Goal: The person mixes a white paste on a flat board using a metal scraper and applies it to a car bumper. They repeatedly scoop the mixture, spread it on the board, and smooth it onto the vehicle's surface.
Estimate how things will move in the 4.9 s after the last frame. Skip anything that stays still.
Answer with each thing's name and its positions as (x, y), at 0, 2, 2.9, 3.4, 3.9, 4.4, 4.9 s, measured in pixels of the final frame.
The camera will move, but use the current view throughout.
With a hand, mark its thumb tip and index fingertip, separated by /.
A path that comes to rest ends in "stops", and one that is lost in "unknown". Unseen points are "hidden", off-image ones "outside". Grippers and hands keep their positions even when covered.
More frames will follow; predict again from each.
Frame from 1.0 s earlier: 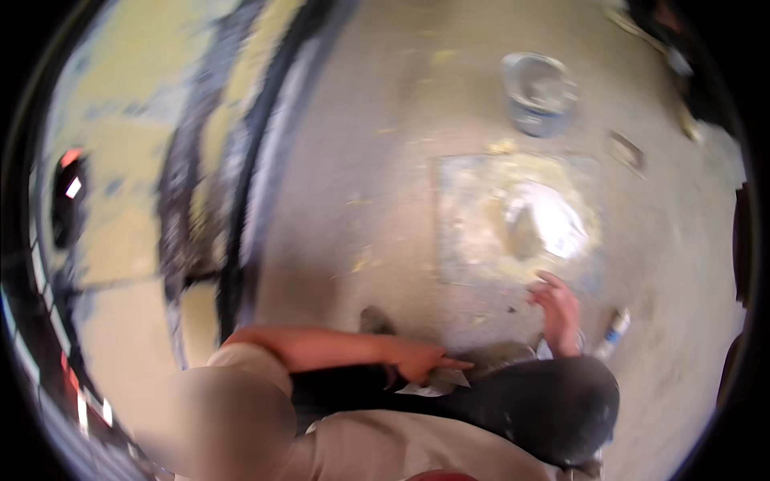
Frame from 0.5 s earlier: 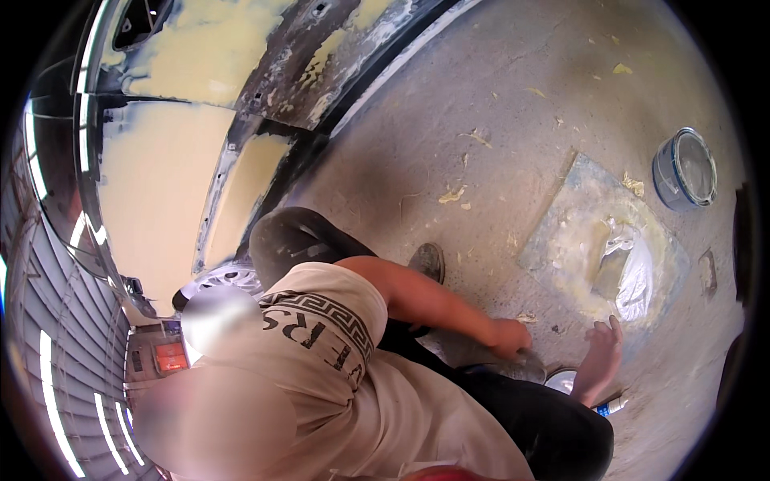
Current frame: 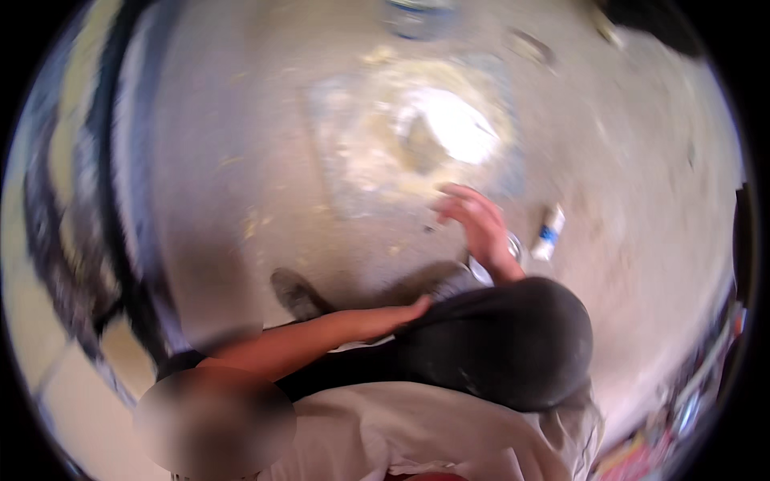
yellow-stained metal scraper: hidden (395, 265) (387, 264) (385, 251) (329, 191) (305, 182) (312, 272)
round white can lid: (493, 260) (537, 102) outside outside stops
left hand: (431, 312)/(439, 323) (412, 238)/(418, 251) (400, 234)/(407, 253) (381, 201)/(391, 214) (327, 143)/(326, 128) (269, 137)/(306, 141) (309, 227)/(340, 261)
right hand: (469, 203)/(445, 189) (557, 121)/(565, 118) (407, 1)/outside (405, 27)/(392, 4) (394, 168)/(352, 130) (390, 165)/(341, 124) (415, 126)/(381, 71)

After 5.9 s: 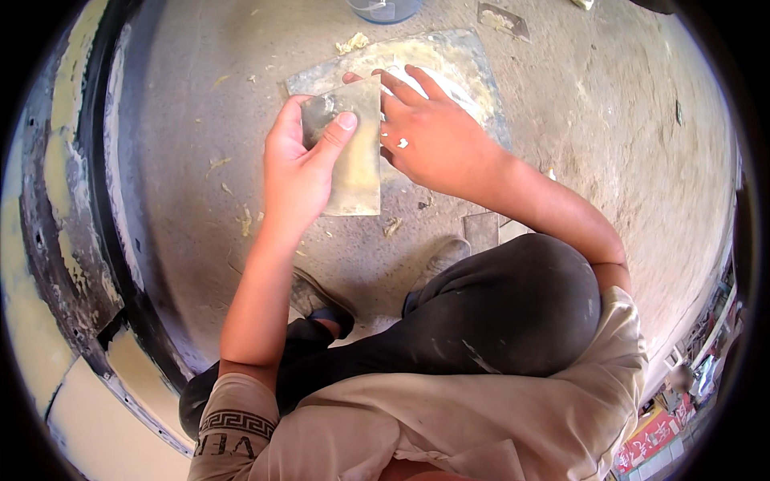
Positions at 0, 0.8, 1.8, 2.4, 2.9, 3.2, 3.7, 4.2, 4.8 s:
yellow-stained metal scraper: (346, 149) (384, 163) (412, 151) (357, 117) (441, 180) (433, 178) (444, 180) (426, 176) (283, 150)
left hand: (351, 113)/(339, 100) (390, 134)/(371, 126) (387, 92)/(425, 95) (315, 62)/(343, 68) (441, 132)/(434, 130) (429, 135)/(419, 124) (430, 125)/(434, 115) (421, 131)/(418, 121) (250, 114)/(254, 106)
right hand: (400, 148)/(391, 129) (402, 149)/(369, 124) (468, 120)/(536, 124) (446, 146)/(473, 84) (545, 81)/(470, 7) (528, 77)/(459, 12) (488, 79)/(548, 16) (452, 102)/(557, 21) (430, 156)/(429, 145)

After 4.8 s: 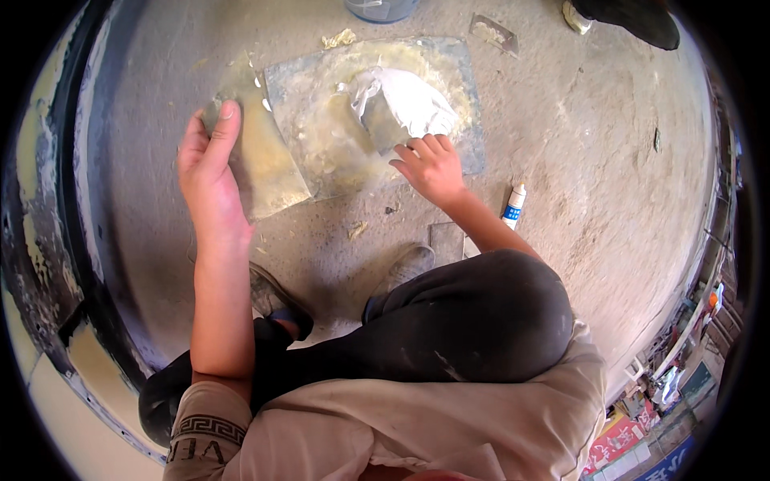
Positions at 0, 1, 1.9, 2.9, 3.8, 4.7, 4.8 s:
yellow-stained metal scraper: (256, 144) (272, 155) (302, 155) (336, 157) (229, 128) (441, 119) (448, 120)
grey metal scraper: (384, 124) (400, 103) (441, 94) (444, 77) (488, 41) (533, 72) (505, 104)
left hand: (226, 102)/(231, 93) (247, 114)/(251, 111) (270, 124)/(270, 121) (293, 145)/(297, 141) (201, 130)/(212, 120) (381, 109)/(394, 78) (383, 110)/(398, 81)
right hand: (403, 161)/(403, 150) (447, 95)/(450, 89) (482, 91)/(481, 93) (521, 101)/(508, 85) (468, 78)/(459, 72) (461, 93)/(474, 73) (453, 108)/(470, 79)

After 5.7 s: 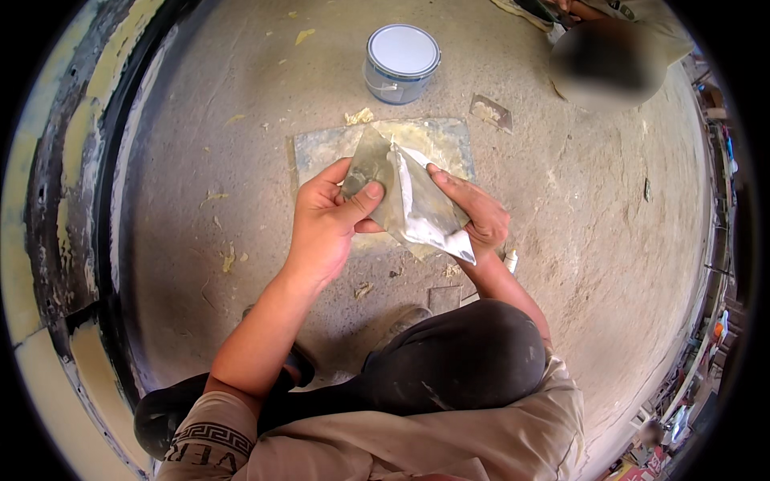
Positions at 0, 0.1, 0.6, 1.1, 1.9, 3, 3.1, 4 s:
yellow-stained metal scraper: (399, 192) (403, 193) (397, 191) (384, 193) (359, 184) (416, 227) (411, 224) (383, 217)
grey metal scraper: (436, 204) (439, 199) (415, 169) (412, 171) (426, 166) (449, 232) (443, 230) (430, 212)
left hand: (378, 183)/(379, 158) (378, 190)/(379, 161) (371, 187)/(368, 164) (351, 189)/(353, 165) (313, 178)/(320, 161) (374, 195)/(398, 192) (371, 194)/(392, 190) (336, 189)/(358, 178)
right hand: (418, 208)/(437, 172) (421, 203)/(438, 170) (449, 189)/(442, 171) (455, 193)/(446, 177) (459, 198)/(458, 185) (444, 222)/(430, 222) (447, 221)/(435, 220) (457, 201)/(452, 206)

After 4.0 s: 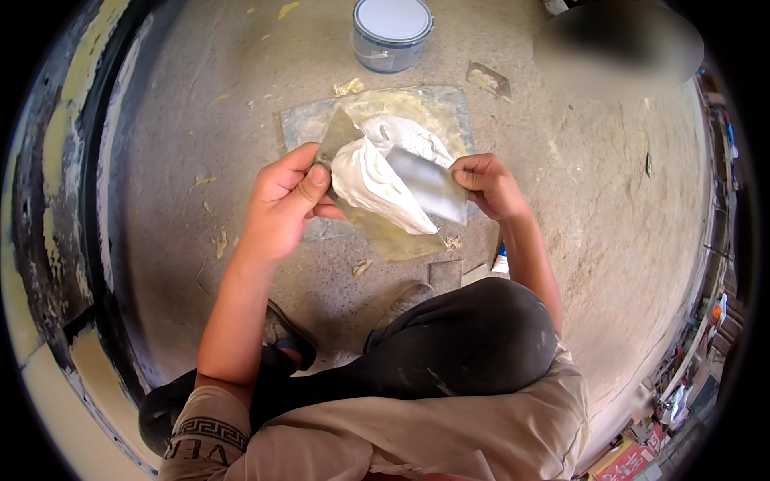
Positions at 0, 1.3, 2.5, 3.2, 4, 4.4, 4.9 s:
yellow-stained metal scraper: (375, 192) (418, 216) (372, 188) (419, 211) (366, 162) (375, 158) (363, 146)
grey metal scraper: (427, 184) hidden (475, 85) (471, 105) (466, 105) (462, 113) (441, 112)
left hand: (322, 165)/(346, 151) (364, 172)/(388, 170) (314, 161)/(333, 153) (364, 177)/(390, 177) (304, 158)/(325, 144) (316, 148)/(333, 137) (279, 137)/(298, 123)
right hand: (456, 172)/(451, 178) (440, 175)/(431, 184) (466, 129)/(458, 129) (438, 160)/(428, 150) (442, 156)/(437, 162) (435, 183)/(434, 166) (415, 188)/(419, 186)

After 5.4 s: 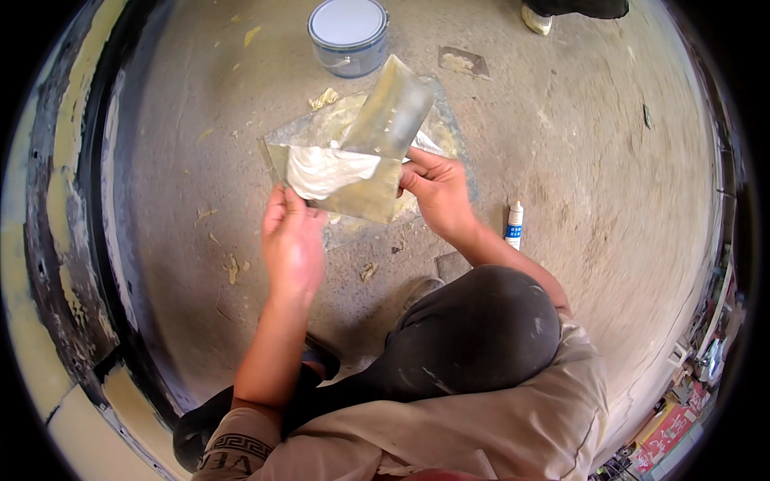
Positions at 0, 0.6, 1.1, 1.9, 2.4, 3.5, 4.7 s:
yellow-stained metal scraper: (337, 179) (354, 174) (240, 161) (358, 209) (357, 183) (314, 140) (355, 129)
grey metal scraper: (390, 111) (373, 119) (272, 98) (406, 155) (451, 116) (392, 169) (400, 171)
left hand: (287, 190)/(301, 175) (305, 186)/(315, 174) (207, 182)/(207, 158) (299, 199)/(310, 179) (300, 179)/(313, 169) (251, 144)/(267, 132) (352, 152)/(361, 138)
right hand: (395, 171)/(387, 152) (377, 195)/(366, 185) (493, 278)/(479, 241) (456, 166)/(421, 150) (496, 133)/(467, 120) (415, 183)/(404, 175) (420, 162)/(418, 163)

